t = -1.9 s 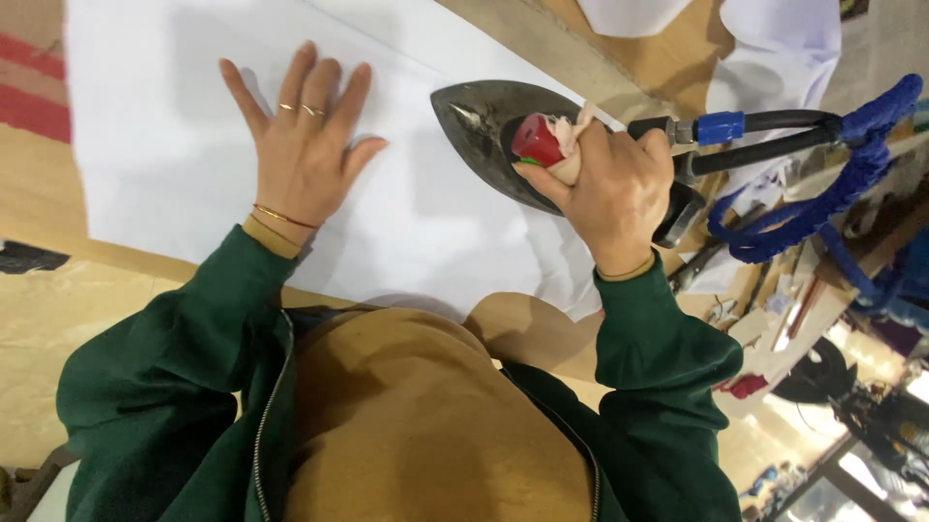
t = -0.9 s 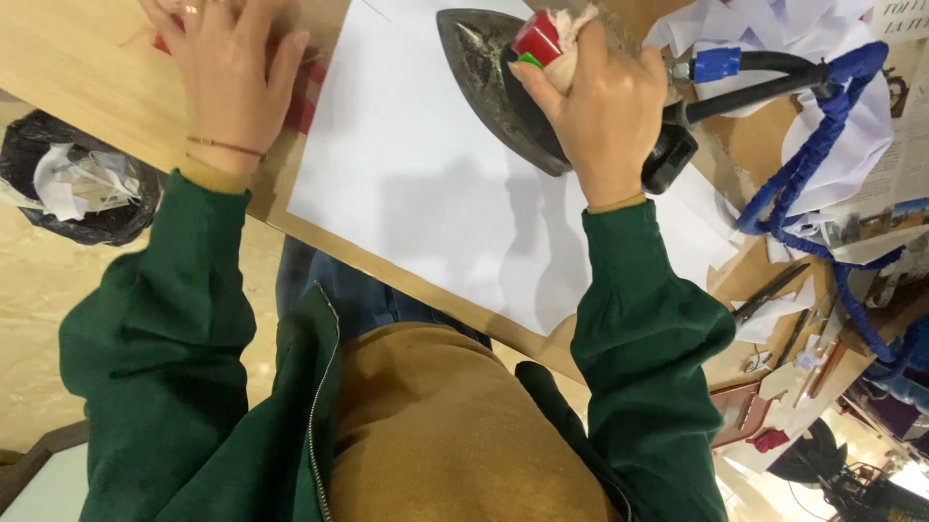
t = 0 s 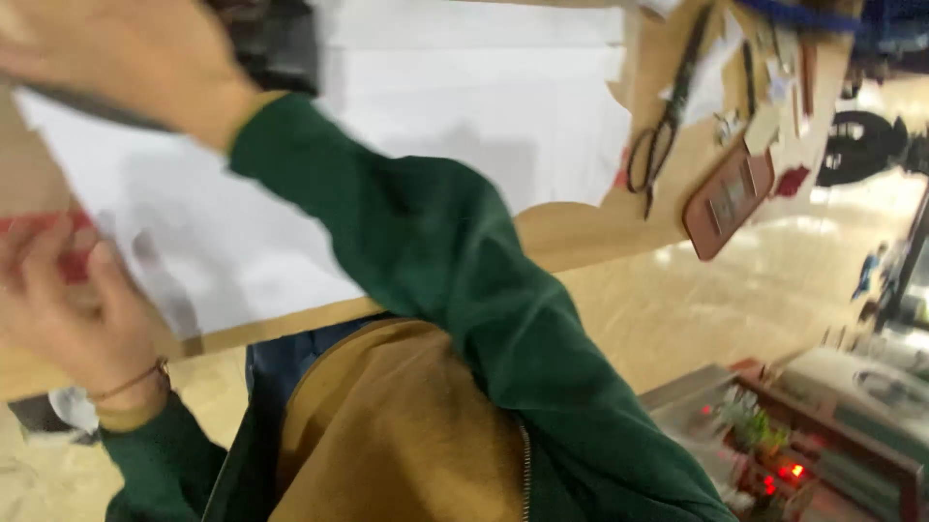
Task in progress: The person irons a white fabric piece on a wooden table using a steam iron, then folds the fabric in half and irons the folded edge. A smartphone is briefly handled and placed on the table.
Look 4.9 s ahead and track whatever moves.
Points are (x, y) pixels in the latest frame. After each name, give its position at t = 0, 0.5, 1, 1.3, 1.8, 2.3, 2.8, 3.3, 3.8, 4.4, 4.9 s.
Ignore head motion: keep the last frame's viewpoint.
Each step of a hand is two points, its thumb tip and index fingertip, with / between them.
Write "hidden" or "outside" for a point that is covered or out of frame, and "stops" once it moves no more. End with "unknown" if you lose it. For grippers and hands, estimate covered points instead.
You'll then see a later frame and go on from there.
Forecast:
steam iron with red handle: (218, 51) (181, 57) (136, 66) (143, 63) (174, 66) (376, 51) (383, 59) stops
left hand: (90, 241)/(71, 224) (95, 258)/(74, 247) (79, 236)/(57, 221) (70, 237)/(62, 226) (84, 240)/(76, 228) (158, 213)/(111, 197) (210, 189)/(168, 169) (210, 190)/(177, 170) (217, 190)/(179, 169) (212, 193)/(174, 171) (204, 193)/(167, 175)

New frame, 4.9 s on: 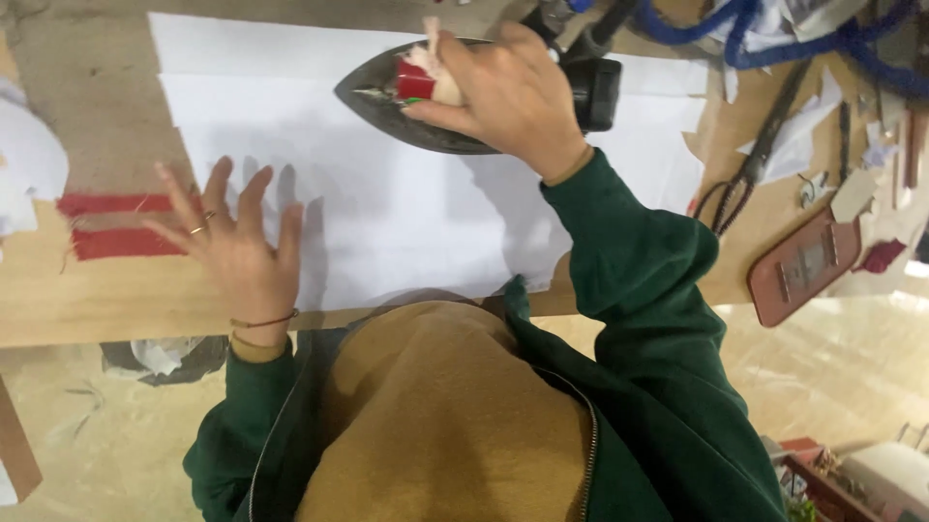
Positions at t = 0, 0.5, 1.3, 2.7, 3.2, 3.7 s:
steam iron with red handle: (467, 96) (474, 102) (674, 108) (689, 103) stops
wooden pressing block: hidden hidden hidden outside (867, 101) (710, 175)
left hand: (297, 193)/(271, 173) (320, 216)/(287, 188) (519, 211)/(485, 163) unknown
right hand: (406, 109)/(444, 40) (417, 115)/(450, 40) (653, 126)/(693, 60) outside outside (740, 194)/(732, 171)

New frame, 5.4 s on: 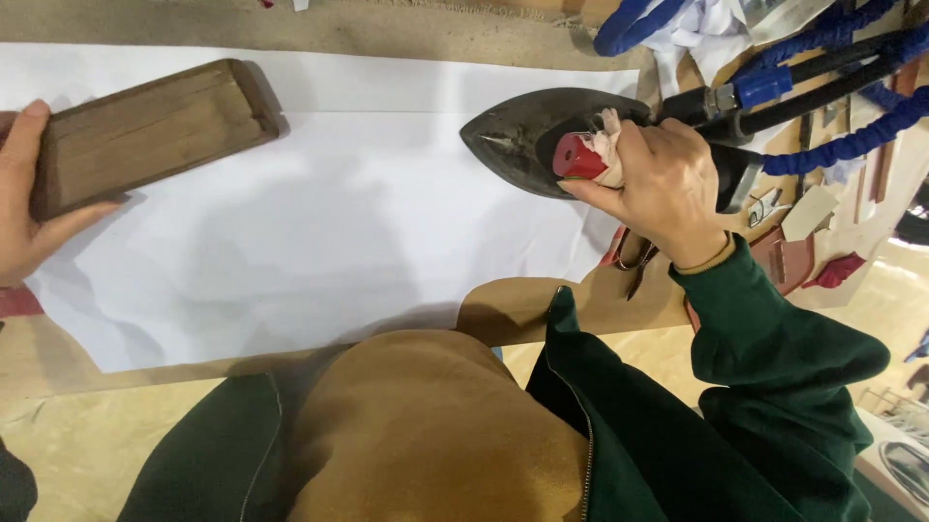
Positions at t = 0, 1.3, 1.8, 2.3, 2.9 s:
steam iron with red handle: (595, 145) (550, 133) (588, 147) (588, 147) (626, 165)
wooden pressing block: (157, 133) (201, 133) (206, 134) (211, 135) (219, 125)
left hand: (108, 212)/(38, 101) (175, 198)/(106, 105) unknown
right hand: (560, 181)/(611, 126) (486, 187)/(554, 125) (576, 148)/(621, 172) (570, 149)/(621, 173) (614, 159)/(634, 177)

